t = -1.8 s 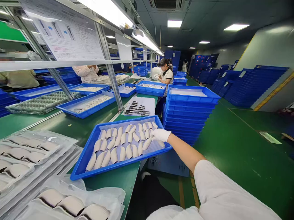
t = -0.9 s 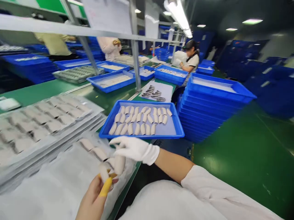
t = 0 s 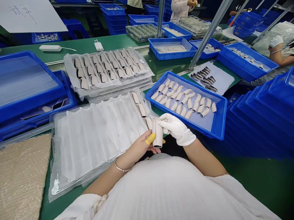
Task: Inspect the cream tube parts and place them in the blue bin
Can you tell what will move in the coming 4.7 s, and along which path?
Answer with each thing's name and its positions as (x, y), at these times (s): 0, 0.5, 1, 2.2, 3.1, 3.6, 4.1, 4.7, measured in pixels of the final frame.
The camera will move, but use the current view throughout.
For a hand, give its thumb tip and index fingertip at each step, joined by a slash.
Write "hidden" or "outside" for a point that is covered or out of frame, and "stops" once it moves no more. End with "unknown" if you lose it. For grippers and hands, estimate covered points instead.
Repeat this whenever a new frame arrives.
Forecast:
cream tube part (two half shells): (157, 133) (158, 134) (159, 137) (154, 136) (151, 130) (153, 134) (154, 135) (151, 133)
left hand: (157, 133)/(159, 136) (160, 135)/(160, 136) (162, 139)/(161, 139) (149, 132)/(158, 136) (154, 128)/(150, 133) (156, 129)/(152, 131) (151, 128)/(156, 134) (146, 129)/(157, 136)
right hand: (158, 121)/(159, 122) (157, 125)/(159, 123) (164, 113)/(164, 122) (154, 124)/(153, 116) (152, 140)/(148, 120) (149, 148)/(146, 122) (149, 148)/(148, 123) (149, 152)/(149, 128)

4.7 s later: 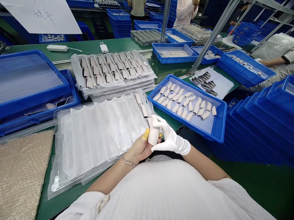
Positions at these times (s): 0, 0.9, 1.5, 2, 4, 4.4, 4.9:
cream tube part (two half shells): (154, 132) (156, 132) (159, 137) (158, 136) (133, 103) stops
left hand: (150, 128)/(159, 135) (154, 131)/(157, 133) (157, 132)/(159, 135) (157, 134)/(159, 138) (119, 134)/(127, 134) (120, 135)/(126, 133) (131, 132)/(132, 131)
right hand: (152, 151)/(153, 126) (155, 133)/(157, 119) (158, 122)/(159, 124) (159, 122)/(159, 124) (126, 99)/(128, 96) (141, 96)/(140, 96) (190, 108)/(191, 107)

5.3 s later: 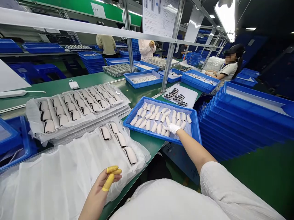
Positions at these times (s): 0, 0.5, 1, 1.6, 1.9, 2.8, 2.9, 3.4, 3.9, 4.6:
cream tube part (two half shells): (166, 131) (143, 144) (124, 160) (127, 165) (125, 162) (119, 164) (119, 164) (125, 166) stops
left hand: (114, 171)/(116, 168) (126, 160)/(126, 151) (120, 166)/(127, 162) (123, 172)/(131, 170) (124, 170)/(128, 172) (108, 169)/(125, 166) (108, 169)/(124, 166) (113, 171)/(127, 167) (114, 170)/(123, 166) (118, 170)/(124, 165)
right hand: (163, 119)/(163, 117) (141, 134)/(145, 137) (124, 156)/(123, 149) (122, 160)/(124, 154) (118, 171)/(118, 150) (116, 192)/(109, 165) (114, 194)/(109, 165) (123, 142)/(125, 130) (119, 149)/(121, 147) (115, 162)/(121, 155)

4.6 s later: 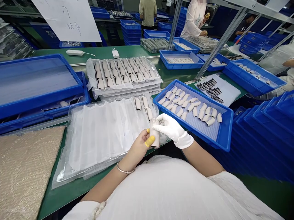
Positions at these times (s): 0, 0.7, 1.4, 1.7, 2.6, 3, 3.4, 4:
left hand: (156, 134)/(156, 133) (158, 138)/(157, 135) (158, 137)/(156, 136) (154, 134)/(157, 134) (147, 131)/(157, 135) (150, 131)/(155, 134) (148, 128)/(153, 133) (147, 131)/(156, 139)
right hand: (152, 127)/(155, 124) (155, 122)/(159, 127) (153, 125)/(156, 128) (154, 121)/(156, 126) (155, 120)/(153, 119) (152, 124)/(154, 113) (152, 149)/(148, 122) (155, 128)/(151, 120)

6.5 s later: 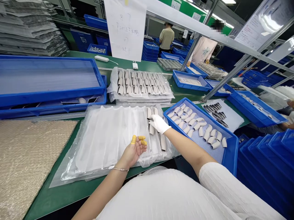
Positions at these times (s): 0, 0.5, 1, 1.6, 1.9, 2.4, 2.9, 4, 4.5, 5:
cream tube part (two half shells): (188, 131) (188, 131) (193, 129) (166, 142) (165, 141) (167, 144) (166, 144) (162, 142) (164, 149) (164, 147)
left hand: (136, 134)/(143, 139) (135, 135)/(143, 138) (139, 135)/(145, 139) (161, 144)/(159, 135) (162, 141)/(163, 139) (168, 147)/(170, 146) (168, 147)/(167, 150) (161, 141)/(163, 144) (168, 147)/(164, 151) (160, 143)/(165, 150)

